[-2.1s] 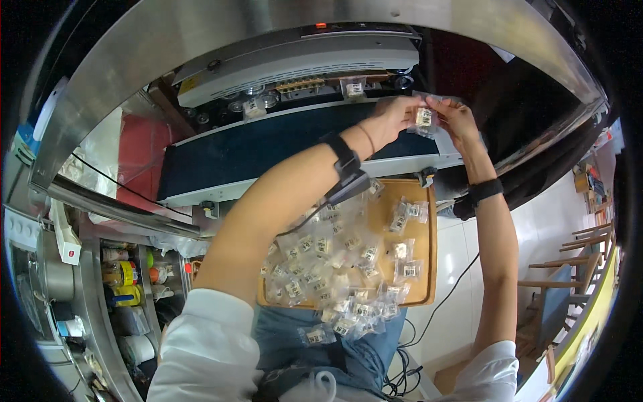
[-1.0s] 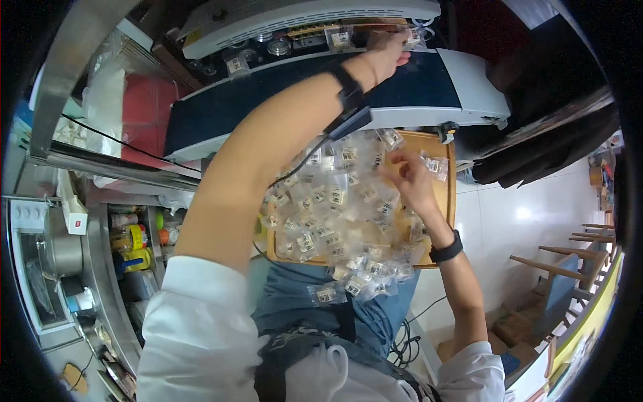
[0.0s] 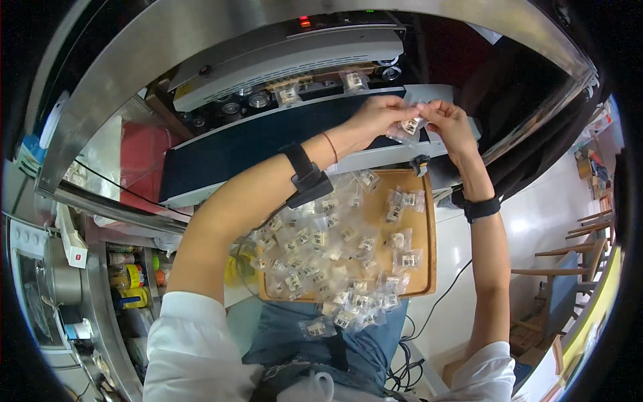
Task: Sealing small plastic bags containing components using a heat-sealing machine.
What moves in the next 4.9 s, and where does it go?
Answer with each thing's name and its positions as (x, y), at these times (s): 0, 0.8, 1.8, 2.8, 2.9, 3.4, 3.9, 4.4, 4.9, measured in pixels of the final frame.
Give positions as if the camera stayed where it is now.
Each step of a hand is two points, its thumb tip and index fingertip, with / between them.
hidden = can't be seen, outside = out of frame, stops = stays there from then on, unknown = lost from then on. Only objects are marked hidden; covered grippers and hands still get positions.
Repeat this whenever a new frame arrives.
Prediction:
small clear labeled bag: (410, 125) (415, 79) (381, 81) (320, 88) stops
small clear labeled bag: hidden hidden (367, 226) (415, 115) (415, 112) (416, 80) (385, 78) (389, 81) (362, 85)
small clear labeled bag: hidden hidden hidden hidden hidden hidden hidden (378, 231) (392, 184)
left hand: (416, 111)/(416, 115) (409, 76)/(414, 82) (380, 81)/(374, 80) (418, 106)/(419, 110) (415, 95)/(417, 100) (406, 69)/(410, 74) (385, 76)/(391, 76) (388, 71)/(389, 72) (409, 147)/(405, 134)
right hand: (421, 107)/(425, 114) (418, 67)/(414, 66) (362, 229)/(370, 225) (433, 109)/(432, 110) (434, 102)/(434, 104) (421, 65)/(420, 68) (402, 67)/(402, 67) (391, 235)/(393, 225) (424, 172)/(427, 172)

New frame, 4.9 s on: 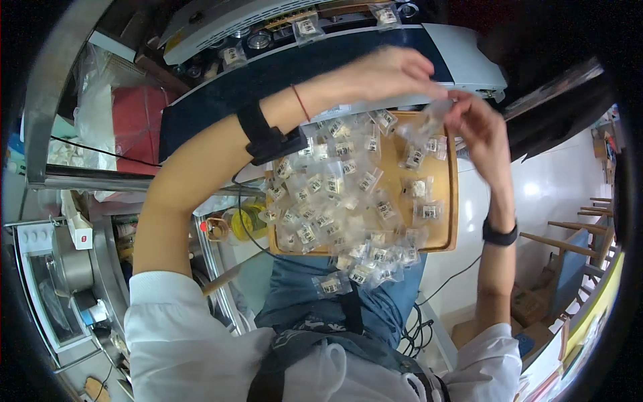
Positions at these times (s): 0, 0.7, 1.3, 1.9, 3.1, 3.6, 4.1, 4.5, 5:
small clear labeled bag: (426, 123) (447, 79) (460, 68) (440, 31) (386, 15) stops
small clear labeled bag: hidden hidden hidden hidden hidden (421, 144) (445, 73) (434, 38) (419, 19)
left hand: (435, 88)/(429, 76) (432, 68)/(430, 67) (438, 49)/(439, 55) (427, 16)/(431, 25) (384, 54)/(382, 53) (433, 142)/(428, 129) (450, 69)/(447, 70) (430, 20)/(431, 26) (420, 18)/(425, 18)
right hand: (451, 118)/(455, 118) (446, 80)/(449, 83) (465, 60)/(455, 60) (439, 20)/(436, 21) (385, 183)/(388, 170) (437, 122)/(441, 122) (455, 59)/(454, 63) (439, 21)/(442, 26) (423, 9)/(427, 13)

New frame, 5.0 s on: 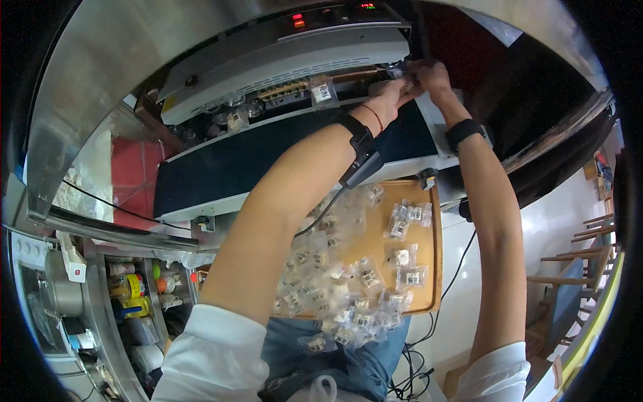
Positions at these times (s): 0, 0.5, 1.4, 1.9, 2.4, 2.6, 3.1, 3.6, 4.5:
small clear labeled bag: (407, 78) hidden hidden (326, 101) stops
small clear labeled bag: hidden hidden (396, 251) (413, 171) (419, 104) (419, 92) (401, 81) (384, 83) (283, 111)
small clear labeled bag: hidden hidden hidden hidden hidden hidden hidden (388, 316) (321, 366)
left hand: (408, 77)/(413, 76) (396, 75)/(397, 71) (383, 267)/(389, 232) (416, 182)/(415, 177) (419, 83)/(421, 88) (419, 82)/(422, 87) (398, 76)/(400, 77) (324, 101)/(344, 97) (353, 326)/(354, 299)
right hand: (412, 65)/(416, 68) (405, 279)/(409, 274) (403, 244)/(398, 244) (429, 177)/(426, 177) (428, 87)/(434, 88) (426, 76)/(431, 72) (444, 135)/(456, 112) (400, 316)/(403, 308) (376, 325)/(376, 317)

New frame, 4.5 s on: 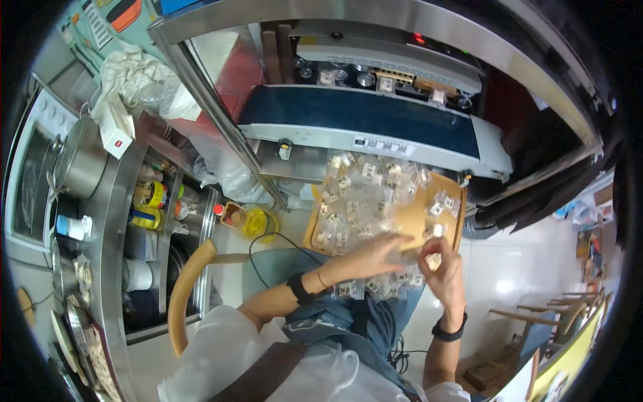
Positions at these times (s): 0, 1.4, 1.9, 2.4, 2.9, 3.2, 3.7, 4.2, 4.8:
small clear labeled bag: (387, 85) (387, 85) (387, 85) (387, 85) (387, 85) (333, 77) (326, 80) (432, 178) (424, 230)
small clear labeled bag: (412, 257) (486, 131) (478, 108) (463, 100) stops
small clear labeled bag: hidden hidden hidden hidden hidden hidden (445, 201) (459, 204) (470, 155)
left hand: (404, 261)/(410, 238) (480, 123)/(478, 126) (473, 113)/(475, 116) (460, 105)/(458, 104) (317, 87)/(306, 81) (323, 79)/(306, 82) (320, 83)/(314, 82) (424, 174)/(420, 171) (477, 145)/(474, 146)
right hand: (424, 260)/(429, 250) (485, 125)/(486, 127) (476, 105)/(476, 105) (469, 169)/(470, 165) (418, 174)/(427, 166) (424, 185)/(432, 181) (440, 202)/(444, 197) (471, 209)/(470, 205) (482, 142)/(481, 147)

